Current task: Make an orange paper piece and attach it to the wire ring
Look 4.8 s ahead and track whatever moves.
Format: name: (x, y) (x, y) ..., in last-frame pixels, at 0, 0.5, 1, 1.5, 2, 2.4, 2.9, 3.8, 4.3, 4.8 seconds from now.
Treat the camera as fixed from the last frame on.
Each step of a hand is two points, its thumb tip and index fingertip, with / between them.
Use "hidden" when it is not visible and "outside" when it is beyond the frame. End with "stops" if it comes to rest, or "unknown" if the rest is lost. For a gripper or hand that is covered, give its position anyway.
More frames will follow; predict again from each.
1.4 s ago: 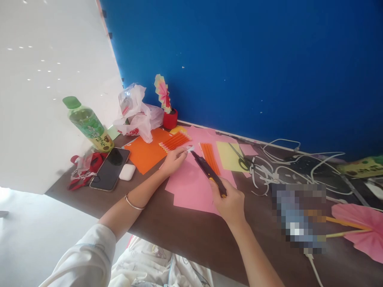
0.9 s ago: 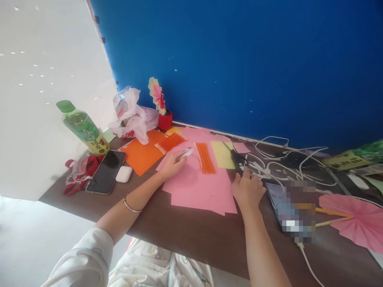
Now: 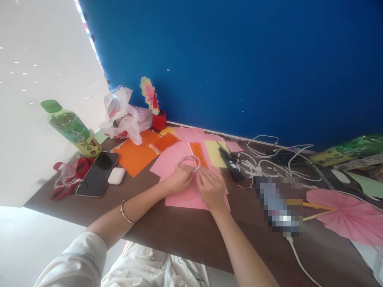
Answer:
thin white tape ring: (190, 165) (189, 165) (188, 164) (188, 163) (189, 163) (190, 162) (190, 162) (191, 161) (179, 155) (169, 153)
left hand: (192, 173)/(194, 177) (192, 173)/(196, 175) (190, 173)/(194, 174) (187, 173)/(193, 172) (189, 174)/(193, 174) (190, 174)/(193, 174) (190, 174)/(193, 172) (191, 173)/(194, 172) (182, 167)/(185, 165) (178, 161)/(180, 152)
right hand: (200, 174)/(194, 171) (201, 172)/(197, 173) (200, 171)/(199, 171) (200, 171)/(199, 171) (202, 171)/(201, 169) (202, 173)/(201, 169) (203, 172)/(205, 168) (202, 173)/(203, 171) (200, 174)/(199, 173) (211, 170)/(210, 167)

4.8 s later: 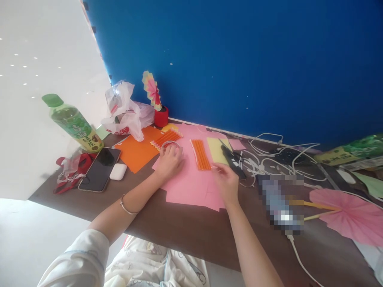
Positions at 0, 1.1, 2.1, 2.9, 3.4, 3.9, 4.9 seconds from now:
pleated orange paper: (200, 155) (199, 148) (210, 161) (210, 162) (205, 160) (203, 158) (197, 151)
left hand: (180, 158)/(182, 149) (184, 160)/(188, 155) (201, 176)/(201, 167) (200, 176)/(202, 172) (198, 178)/(201, 173) (199, 173)/(200, 173) (197, 169)/(195, 166)
right hand: (213, 168)/(212, 164) (206, 166)/(202, 159) (218, 168)/(207, 164) (203, 178)/(197, 174) (204, 177)/(198, 175) (203, 178)/(197, 174) (206, 175)/(202, 175)

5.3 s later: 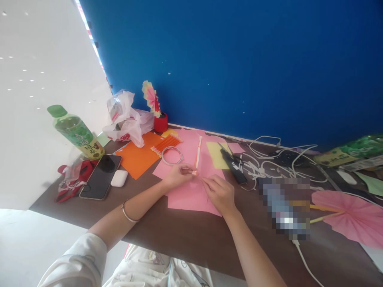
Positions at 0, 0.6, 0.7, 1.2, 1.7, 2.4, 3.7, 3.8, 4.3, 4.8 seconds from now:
pleated orange paper: (198, 155) (202, 156) (203, 157) (212, 171) (204, 175) (199, 180) (198, 183) stops
left hand: (196, 176)/(196, 171) (199, 177)/(196, 174) (200, 179)/(195, 176) (203, 189)/(195, 183) (204, 187)/(203, 175) (202, 186)/(204, 170) (195, 188)/(204, 178) (194, 188)/(205, 178) stops
right hand: (205, 179)/(201, 179) (205, 179)/(201, 179) (205, 178)/(203, 178) (209, 173)/(215, 173) (206, 174)/(210, 173) (210, 175)/(210, 173) (209, 175)/(204, 171) stops

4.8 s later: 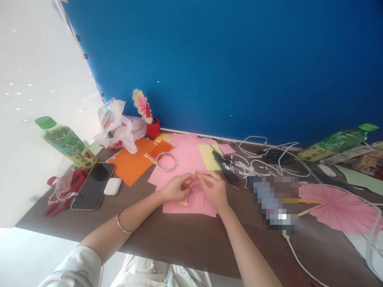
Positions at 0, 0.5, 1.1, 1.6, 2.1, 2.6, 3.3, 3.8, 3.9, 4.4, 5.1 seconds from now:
pleated orange paper: (190, 187) (190, 187) (189, 187) (187, 189) (179, 191) (181, 194) (175, 197) stops
left hand: (187, 191)/(196, 183) (187, 191)/(197, 183) (187, 191)/(196, 183) (196, 186)/(194, 182) (193, 180)/(191, 176) (192, 178)/(195, 174) (192, 177)/(190, 179) (190, 180)/(191, 181) stops
right hand: (200, 177)/(196, 176) (199, 176)/(196, 177) (199, 177)/(196, 177) (201, 174)/(203, 172) (199, 177)/(196, 178) (198, 179)/(196, 178) (194, 181)/(193, 181) (193, 182)/(194, 183) (194, 182)/(194, 183) (192, 183)/(196, 185) (193, 184)/(191, 185)

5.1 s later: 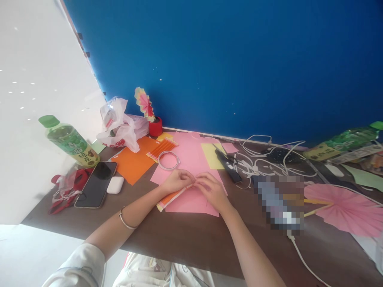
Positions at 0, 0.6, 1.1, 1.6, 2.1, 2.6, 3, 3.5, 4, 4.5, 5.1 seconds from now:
pleated orange paper: (175, 195) (174, 196) (173, 196) (173, 195) (177, 194) (179, 184) (188, 188) (189, 190) stops
left hand: (193, 182)/(195, 182) (191, 184)/(194, 184) (190, 183)/(194, 183) (190, 184)/(194, 184) (193, 179)/(193, 179) (183, 160)/(179, 161) (189, 169)/(187, 168) (193, 173)/(186, 172) stops
right hand: (196, 183)/(194, 185) (194, 185)/(194, 189) (195, 184)/(194, 187) (194, 185)/(196, 188) (196, 183)/(196, 186) (212, 174)/(207, 170) (194, 181)/(193, 179) (193, 181)/(190, 180) (194, 180)/(191, 183) stops

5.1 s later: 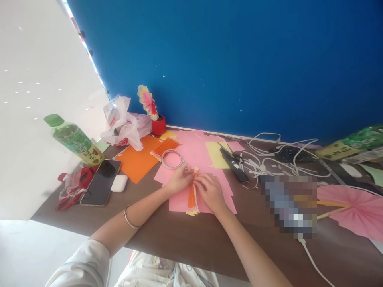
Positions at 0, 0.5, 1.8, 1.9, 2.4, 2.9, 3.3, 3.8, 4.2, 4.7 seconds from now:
pleated orange paper: (193, 192) (194, 192) (187, 171) (184, 167) (182, 169) (185, 164) (190, 161) (186, 158) (185, 160) (187, 161)
left hand: (197, 174)/(188, 172) (196, 174)/(188, 173) (180, 157)/(173, 168) (175, 155)/(168, 167) (175, 156)/(169, 167) (180, 158)/(172, 167) (196, 172)/(185, 174) (194, 170)/(188, 173) (197, 173)/(184, 170) (197, 174)/(186, 171)
right hand: (197, 180)/(194, 183) (197, 180)/(196, 184) (211, 175)/(210, 177) (219, 172)/(218, 172) (206, 175)/(210, 162) (194, 180)/(197, 177) (198, 177)/(201, 175) (201, 178)/(199, 177) stops

